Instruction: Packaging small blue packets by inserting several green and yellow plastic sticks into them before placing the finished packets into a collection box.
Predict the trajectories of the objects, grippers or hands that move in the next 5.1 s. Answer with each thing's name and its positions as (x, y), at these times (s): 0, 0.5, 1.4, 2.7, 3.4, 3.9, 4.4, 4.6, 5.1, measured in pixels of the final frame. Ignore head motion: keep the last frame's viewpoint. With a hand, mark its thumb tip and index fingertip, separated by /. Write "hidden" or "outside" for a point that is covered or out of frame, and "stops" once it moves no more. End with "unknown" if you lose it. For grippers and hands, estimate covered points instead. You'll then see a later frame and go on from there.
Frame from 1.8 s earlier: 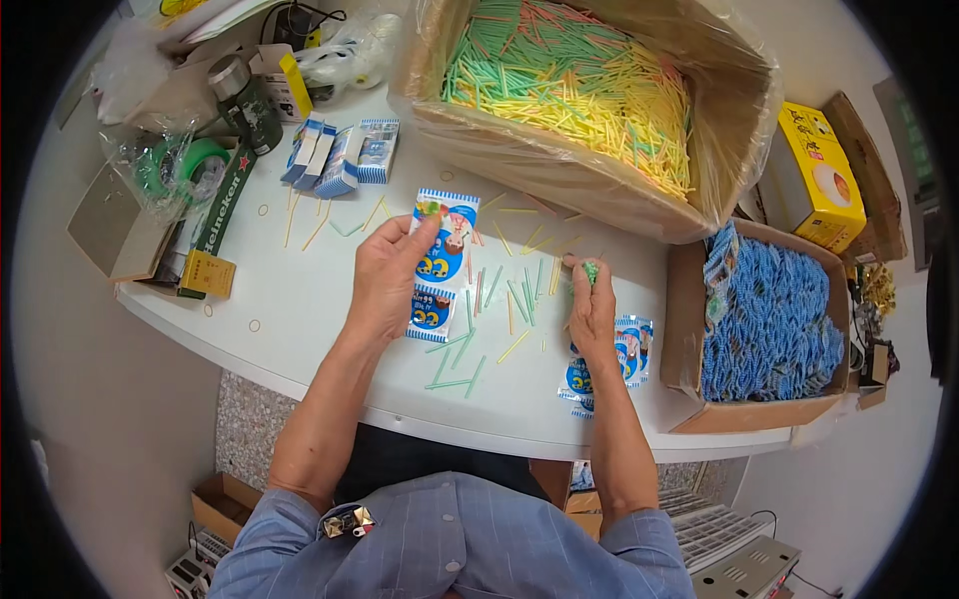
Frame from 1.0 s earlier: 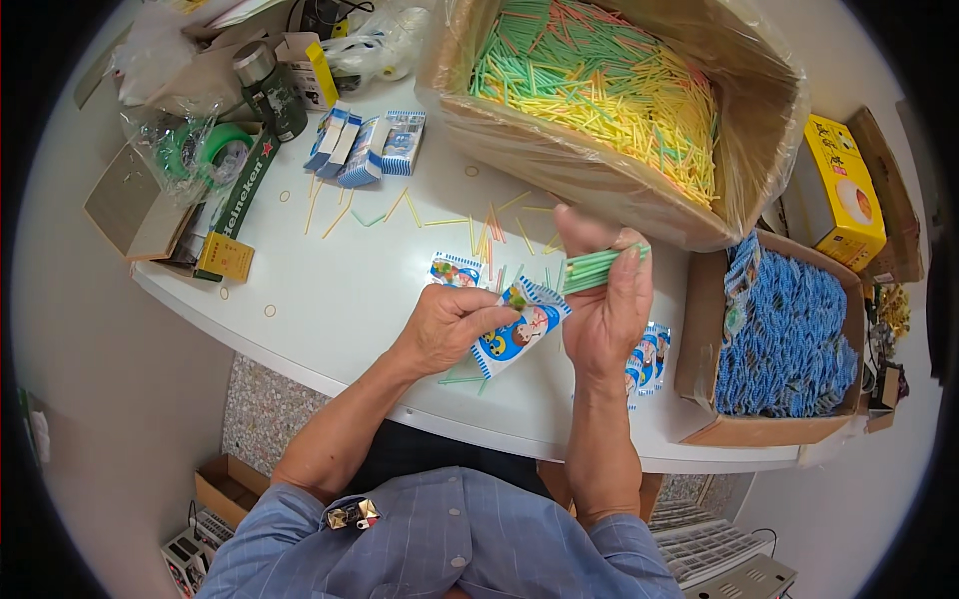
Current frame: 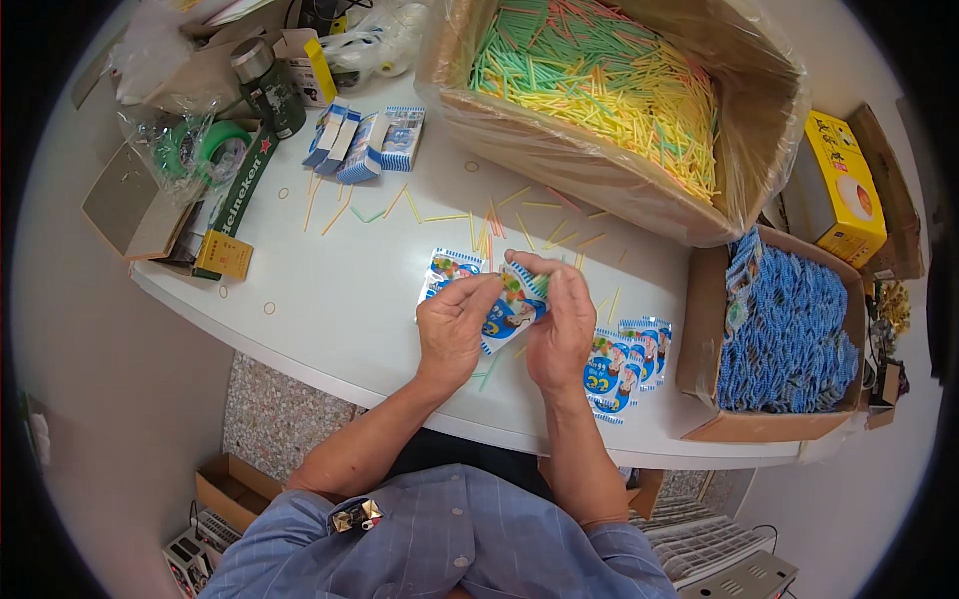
blue printed packet: (512, 307) (557, 320) (580, 386) (580, 386) (580, 386) (580, 386) (580, 386) (580, 386) hidden
blue printed packet: hidden hidden hidden (539, 249) (475, 226) (464, 288) (436, 243) (430, 243) (384, 236)
bundle of green and yellow sticks: hidden hidden hidden hidden (582, 269) (606, 280) (584, 274) (575, 277) (570, 282)
left hand: (493, 286)/(501, 279) (474, 294)/(470, 292) (448, 285)/(438, 284) (528, 217)/(530, 231) (447, 210)/(466, 216) (454, 271)/(446, 273) (423, 234)/(431, 246) (410, 232)/(403, 246) (364, 217)/(377, 224)
right hand: (552, 273)/(526, 263) (550, 315)/(557, 292) (575, 55)/(593, 46) (484, 300)/(484, 317) (560, 265)/(543, 273) (608, 263)/(594, 265) (614, 249)/(599, 248) (607, 250)/(589, 250) (601, 256)/(583, 256)

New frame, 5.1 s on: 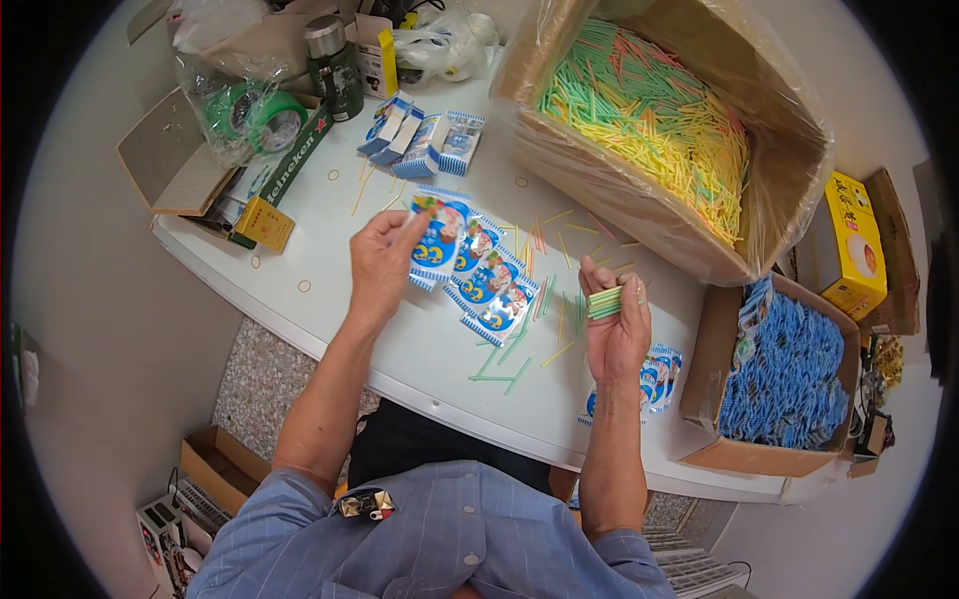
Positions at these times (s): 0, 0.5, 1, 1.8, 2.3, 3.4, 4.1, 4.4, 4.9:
blue printed packet: (436, 234) (420, 212) (528, 318) (535, 340) (543, 352) (601, 399) (605, 387) hidden hidden
stack of blue packets: (653, 380) (653, 380) (653, 380) (653, 380) (653, 380) (653, 380) (629, 385) (625, 412) (630, 413)
left hand: (420, 213)/(430, 221) (405, 206)/(409, 206) (514, 309)/(514, 313) (525, 327)/(523, 332) (535, 339)/(536, 336) (575, 411)/(575, 390) (600, 407)/(597, 375) (593, 420)/(595, 372) (608, 424)/(624, 363)
right hand: (635, 283)/(620, 280) (635, 287)/(619, 284) (650, 280)/(634, 275) (647, 280)/(629, 275) (625, 294)/(602, 290) (604, 398)/(612, 394) (645, 357)/(653, 370) (657, 401)/(651, 396) (645, 424)/(654, 387)

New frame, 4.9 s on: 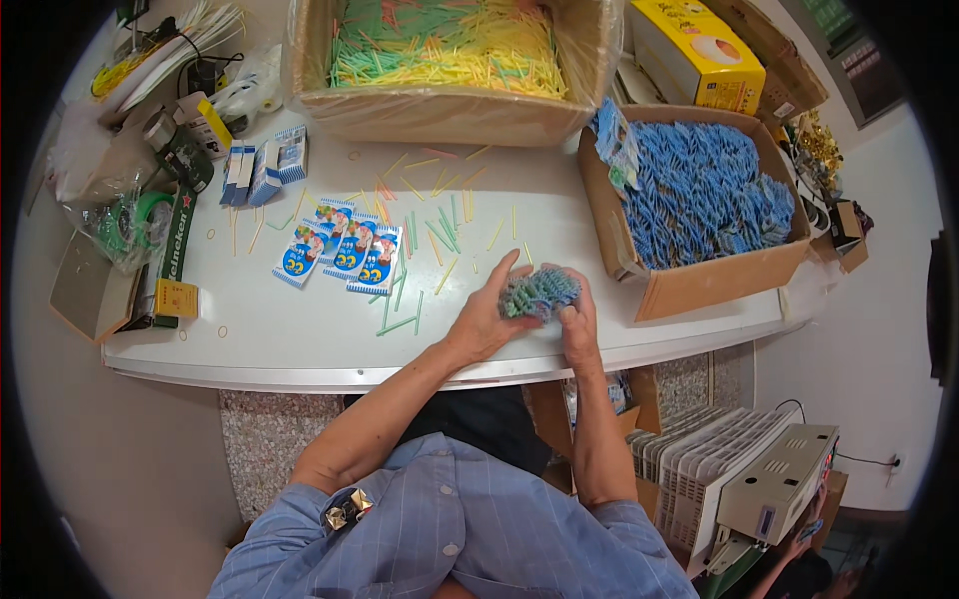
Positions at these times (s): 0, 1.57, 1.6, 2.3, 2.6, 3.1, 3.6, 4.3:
stack of blue packets: (539, 292) (702, 222) (703, 210) (640, 184) (641, 188) (631, 181) (634, 182) hidden
left hand: (536, 318)/(519, 255) (615, 258)/(586, 199) (621, 244)/(582, 186) (627, 174)/(608, 168) (621, 164)/(605, 181) (609, 160)/(610, 185) (608, 166)/(605, 191) (306, 259)/(280, 251)
right hand: (565, 297)/(563, 263) (661, 223)/(687, 208) (674, 207)/(698, 196) (611, 201)/(639, 161) (611, 221)/(659, 172) (614, 218)/(636, 181) (606, 210)/(635, 181) (473, 282)/(481, 261)

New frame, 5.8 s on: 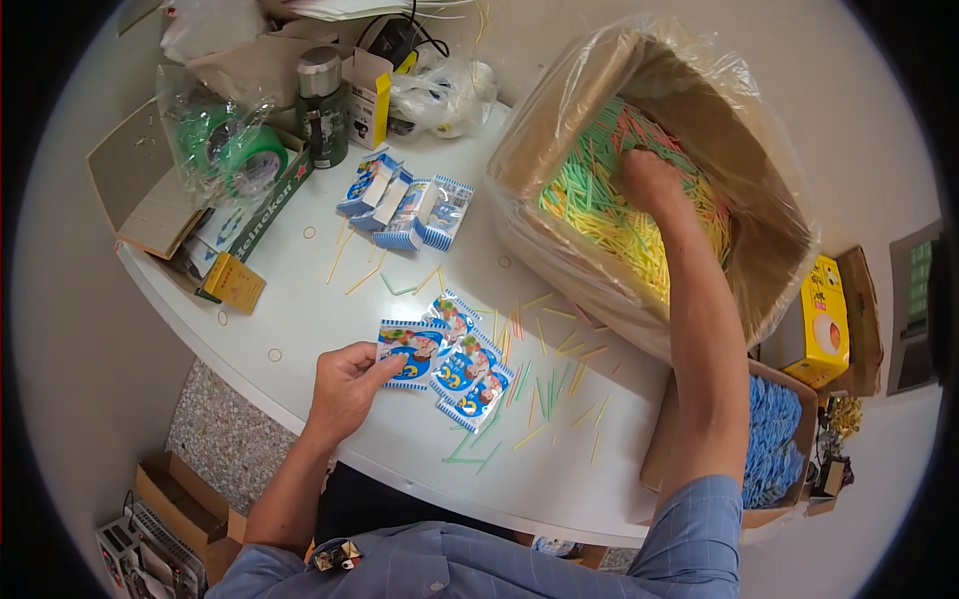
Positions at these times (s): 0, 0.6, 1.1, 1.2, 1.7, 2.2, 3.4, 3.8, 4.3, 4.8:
blue printed packet: (409, 353) (422, 333) (624, 279) (613, 364) (516, 345) (529, 389) (526, 440) (528, 441) (539, 438) (536, 429)
bundle of yellow and green sticks: hidden (655, 154) (576, 376) (538, 416) (604, 427) (613, 427) (621, 420) (598, 426) (581, 424) hidden
left hand: (399, 360)/(404, 359) (409, 341)/(414, 339) (607, 277)/(614, 272) (603, 368)/(600, 368) (512, 348)/(515, 341) (521, 390)/(521, 391) (518, 437)/(515, 440) (524, 435)/(526, 433) (524, 436)/(528, 411) (503, 419)/(501, 413)
right hand: (624, 178)/(630, 177) (650, 164)/(659, 169) (588, 344)/(561, 360) (546, 392)/(520, 401) (590, 420)/(583, 409) (621, 417)/(607, 406) (639, 412)/(627, 403) (611, 419)/(598, 406) (600, 409)/(568, 402) (539, 432)/(538, 413)

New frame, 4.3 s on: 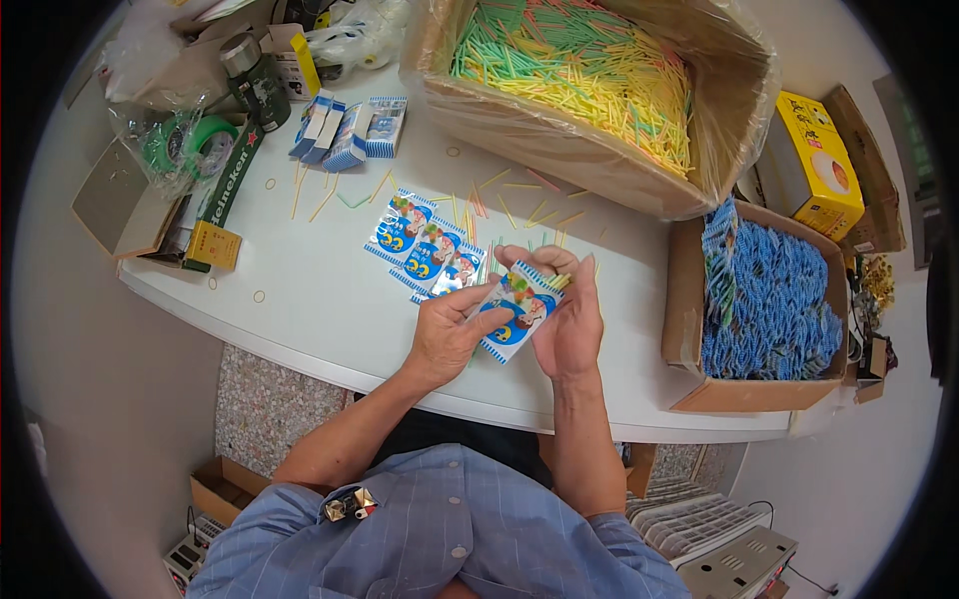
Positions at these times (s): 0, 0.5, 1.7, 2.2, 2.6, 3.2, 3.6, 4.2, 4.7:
blue printed packet: (517, 311) (520, 309) (628, 332) stops
blue printed packet: (400, 225) (400, 225) (406, 225) (406, 228) (376, 211) (529, 291) (446, 232) (480, 282) (497, 311)
bundle of green sticks: hidden hidden hidden hidden outside (477, 342) (587, 310) (596, 257) (564, 256)
left hand: (503, 314)/(505, 289) (480, 303)/(479, 299) (392, 234)/(390, 237) (392, 237)/(389, 239) (358, 217)/(371, 226) (517, 276)/(514, 293) (425, 226)/(436, 225) (468, 278)/(466, 291) (482, 305)/(484, 310)
right hand: (570, 262)/(531, 260) (521, 308)/(519, 291) (522, 3)/outside (505, 2)/outside outside/(572, 8) (481, 307)/(454, 316) (575, 298)/(567, 289) (624, 236)/(600, 232) (585, 231)/(556, 233)

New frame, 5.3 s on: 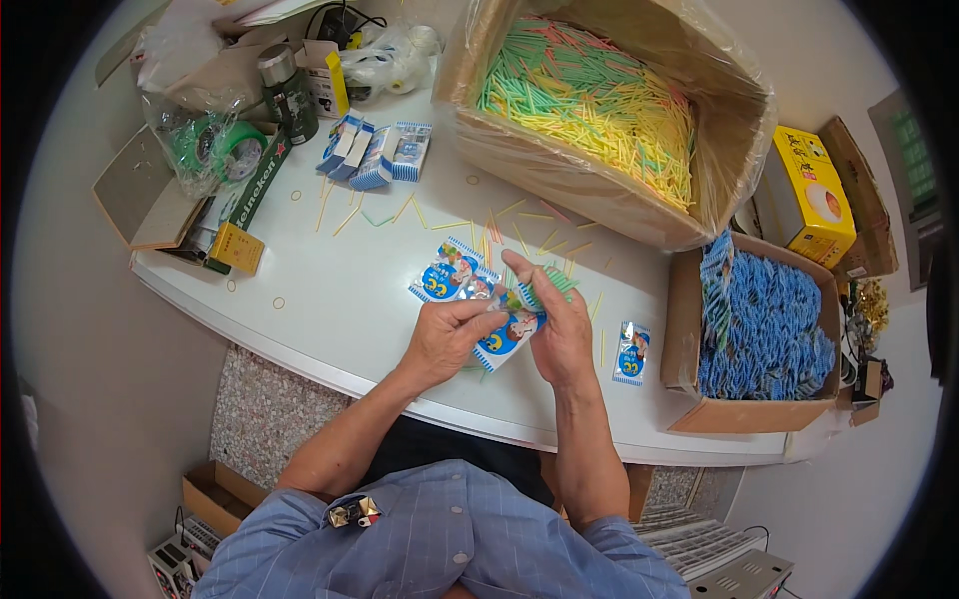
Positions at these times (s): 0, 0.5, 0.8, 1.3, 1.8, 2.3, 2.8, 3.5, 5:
blue printed packet: (506, 329) (491, 325) (473, 313) (500, 302) (501, 315) (635, 353) stops
blue printed packet: (448, 271) (448, 271) (448, 271) (448, 271) (448, 271) (450, 272) (455, 284) (415, 266) (474, 237)
bundle of green sticks: (545, 289) (509, 290) (484, 279) hidden hidden hidden hidden hidden hidden
left hand: (500, 319)/(504, 312) (493, 312)/(497, 301) (475, 301)/(477, 287) (491, 319)/(489, 288) (494, 328)/(498, 309) (444, 295)/(422, 277) (440, 302)/(429, 289) (416, 284)/(417, 273) (465, 238)/(471, 237)
right hand: (546, 270)/(518, 275) (546, 266)/(501, 258) (557, 232)/(537, 244) (512, 322)/(515, 307) (521, 325)/(521, 311) (631, 344)/(646, 343) (545, 37)/(553, 35) (525, 35)/(524, 25) (616, 313)/(602, 310)

